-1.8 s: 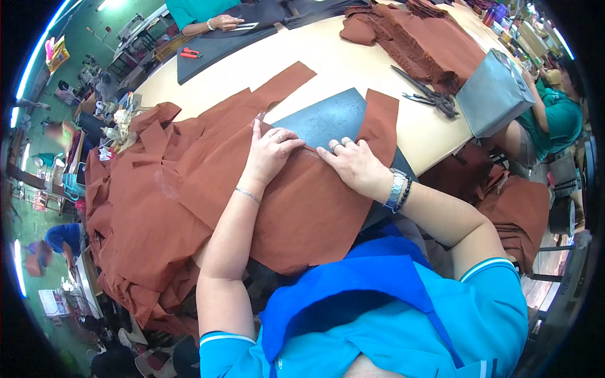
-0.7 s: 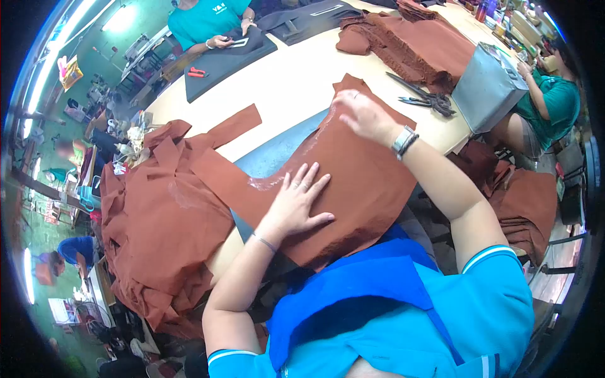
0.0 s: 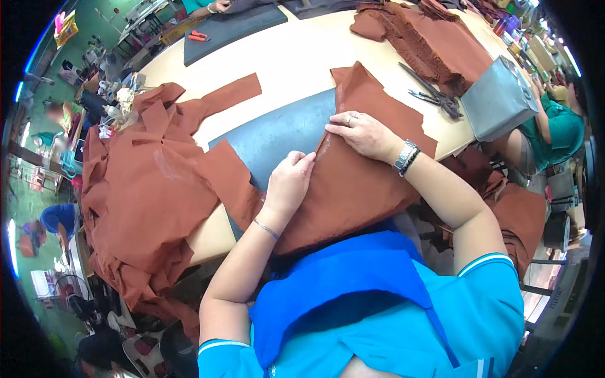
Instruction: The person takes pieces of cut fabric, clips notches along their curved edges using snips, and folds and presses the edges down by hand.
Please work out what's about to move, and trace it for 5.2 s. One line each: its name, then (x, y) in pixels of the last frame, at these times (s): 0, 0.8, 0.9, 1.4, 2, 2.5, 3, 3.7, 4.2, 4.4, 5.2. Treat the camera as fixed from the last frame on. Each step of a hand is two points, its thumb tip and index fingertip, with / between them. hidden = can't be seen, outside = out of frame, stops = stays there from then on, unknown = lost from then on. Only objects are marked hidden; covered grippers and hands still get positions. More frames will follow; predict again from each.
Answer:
rust-brown fabric panel with curved cutout: (345, 180) (342, 186) (343, 185) (345, 186) (342, 191) (335, 195) (334, 196) (328, 198) (251, 224) (171, 284) (234, 353)
left hand: (313, 164)/(313, 157) (299, 184)/(299, 175) (300, 184)/(301, 175) (282, 198)/(286, 190) (261, 207)/(270, 200) (253, 206)/(257, 202) (250, 208)/(253, 202) (263, 237)/(238, 236) (161, 253)/(164, 238) (114, 326)/(113, 309) (194, 326)/(193, 330)
right hand: (345, 134)/(330, 126) (335, 168)/(330, 127) (336, 149)/(337, 113) (313, 207)/(302, 174) (303, 226)/(289, 190) (301, 228)/(280, 194) (297, 230)/(274, 195) (319, 205)/(304, 172) (298, 189)/(284, 156) (312, 149)/(305, 124) (318, 152)/(313, 133)

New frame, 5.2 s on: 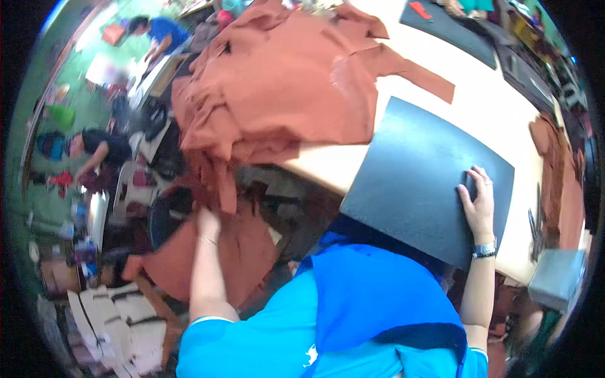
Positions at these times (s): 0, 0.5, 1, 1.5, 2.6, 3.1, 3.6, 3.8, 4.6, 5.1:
rust-brown fabric panel with curved cutout: (219, 257) (264, 243) (264, 243) hidden hidden hidden hidden hidden hidden hidden
rust-brown fabric panel with curved cutout: (288, 90) (288, 90) (329, 72) (376, 110) (453, 150) (468, 152) (478, 143) (473, 136) (467, 131) (470, 131)
small black thread snips: (533, 227) (533, 227) (533, 227) (533, 227) (533, 227) (543, 227) (499, 207) (469, 205) (474, 201) (469, 183)
left hand: (212, 207)/(207, 209) (231, 75)/(206, 67) (333, 61)/(329, 62) (404, 180)/(417, 159) (386, 164)/(385, 145) (431, 177)/(425, 154) (448, 151)/(456, 152) (433, 143)/(443, 151) (436, 157)/(435, 147) (437, 167)/(440, 145)
right hand: (463, 188)/(471, 172) (463, 187)/(471, 173) (460, 189)/(476, 167) (469, 208)/(473, 207) (523, 226)/(528, 217) (536, 226)/(543, 220) (482, 217)/(496, 200) (464, 210)/(471, 201) (478, 183)/(465, 188) (470, 171)/(456, 178)

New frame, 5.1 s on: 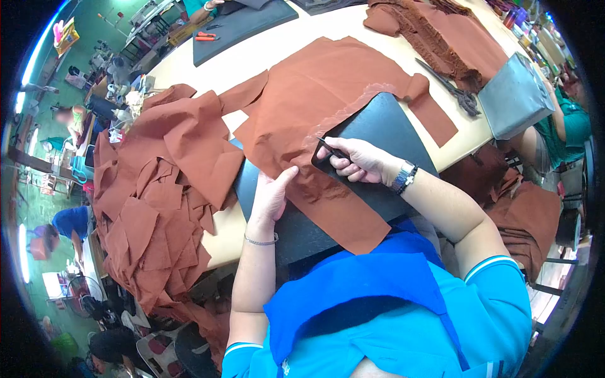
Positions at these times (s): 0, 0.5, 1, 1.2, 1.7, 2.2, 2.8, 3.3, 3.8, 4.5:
rust-brown fabric panel with curved cutout: (312, 94) (313, 96) (308, 96) (309, 96) (303, 123) (287, 131) (285, 132) stops
small black thread snips: (334, 151) (333, 153) (336, 154) (331, 155) (321, 144) (366, 143) (354, 145) (353, 148) stops
left hand: (295, 169)/(285, 146) (294, 168)/(283, 145) (294, 168)/(284, 145) (294, 167)/(284, 145) (262, 220)/(238, 197) (326, 165)/(322, 152) (322, 162)/(318, 158) stops
right hand: (327, 139)/(322, 157) (328, 143)/(324, 159) (330, 144)/(328, 162) (325, 144)/(324, 162) (315, 159)/(320, 138) (363, 131)/(353, 147) (353, 134)/(345, 152) (352, 136)/(346, 155) stops

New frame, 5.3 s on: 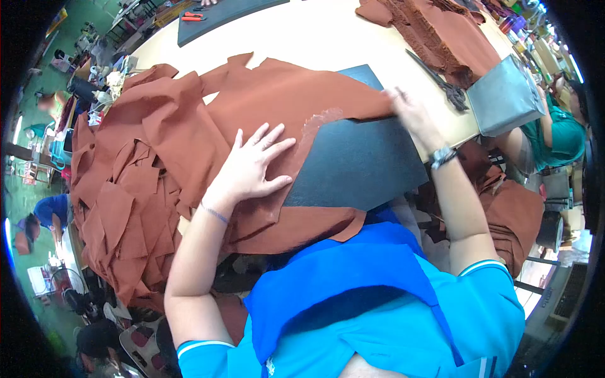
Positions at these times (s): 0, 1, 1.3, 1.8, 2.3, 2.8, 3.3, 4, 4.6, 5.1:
rust-brown fabric panel with curved cutout: (260, 128) (286, 181) (301, 182) (316, 178) (315, 179) (311, 182) (304, 181) (307, 181) (325, 174) (358, 149)
small black thread snips: (402, 106) (438, 90) stops
left hand: (289, 173)/(289, 139) (291, 193)/(261, 135) (337, 170)/(326, 132) (353, 146)/(346, 131) (319, 132)/(330, 132) (314, 135)/(325, 132) (299, 126)/(307, 125) (283, 116)/(284, 108) (297, 164)/(284, 133) (340, 187)/(332, 144)
right hand: (390, 89)/(384, 91) (389, 126)/(387, 115) (405, 111)/(399, 101) (366, 131)/(357, 122) (371, 137)/(361, 132) (357, 148)/(348, 133) (350, 146)/(337, 131) (368, 161)/(365, 148) (360, 134)/(368, 120) (360, 77)/(356, 72)

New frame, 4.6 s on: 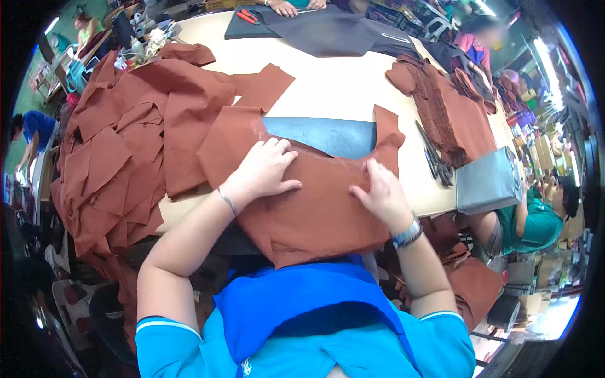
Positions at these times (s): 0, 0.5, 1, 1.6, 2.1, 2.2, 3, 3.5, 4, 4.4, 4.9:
rust-brown fabric panel with curved cutout: (317, 203) (348, 192) (350, 200) (347, 206) (340, 207) (336, 209) (338, 212) (336, 214) (338, 213) (338, 215) (323, 212)
left hand: (295, 187)/(293, 156) (326, 219)/(330, 181) (326, 170)/(323, 153) (317, 175)/(317, 169) (308, 181)/(309, 174) (302, 185)/(302, 179) (288, 192)/(292, 189) (283, 195)/(289, 193) (268, 197)/(273, 194) (263, 198)/(269, 195) (262, 246)/(244, 241)
right hand: (358, 179)/(368, 170) (373, 132)/(371, 127) (348, 150)/(343, 137) (341, 177)/(333, 150) (324, 192)/(322, 163) (322, 197)/(319, 168) (311, 216)/(306, 183) (308, 220)/(302, 188) (305, 223)/(297, 189) (299, 232)/(292, 191) (314, 218)/(315, 177)

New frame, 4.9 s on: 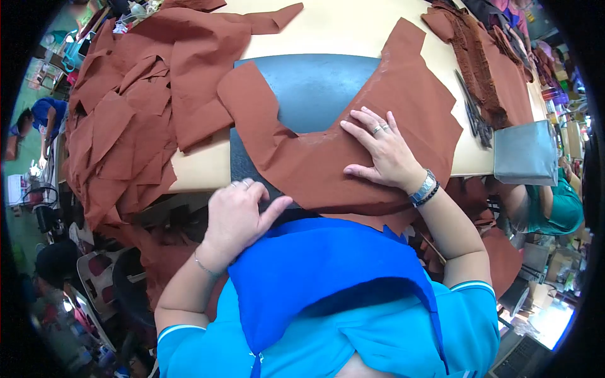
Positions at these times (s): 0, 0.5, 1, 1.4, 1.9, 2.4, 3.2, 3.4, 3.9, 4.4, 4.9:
rust-brown fabric panel with curved cutout: (354, 161) (304, 143) (95, 297) (114, 330) (181, 282) hidden hidden hidden hidden hidden hidden
rust-brown fabric panel with curved cutout: (201, 66) (201, 66) (201, 66) (201, 66) (201, 66) (203, 44) (408, 122) (425, 76) (351, 70) (357, 76) (350, 74)
small black thread snips: (472, 121) (472, 121) (472, 121) (472, 121) (472, 121) (472, 121) (472, 121) (472, 121) (472, 121) (486, 116) (347, 137)
left hand: (286, 201)/(264, 196) (213, 151)/(213, 132) (76, 340)/(71, 332) (97, 290)/(98, 293) (88, 241)/(83, 244) (223, 40)/(215, 30) (311, 97)/(329, 88) (270, 52)/(278, 46) (273, 112)/(272, 97) (305, 122)/(304, 107) (286, 119)/(287, 97)
right hand: (346, 168)/(348, 121) (331, 131)/(335, 91) (364, 104)/(363, 83) (364, 103)/(363, 84) (361, 106)/(363, 87) (362, 106)/(367, 89) (465, 196)/(470, 143) (505, 55)/(508, 15) (464, 119)/(467, 114) (487, 114)/(485, 107) (342, 117)/(323, 133)

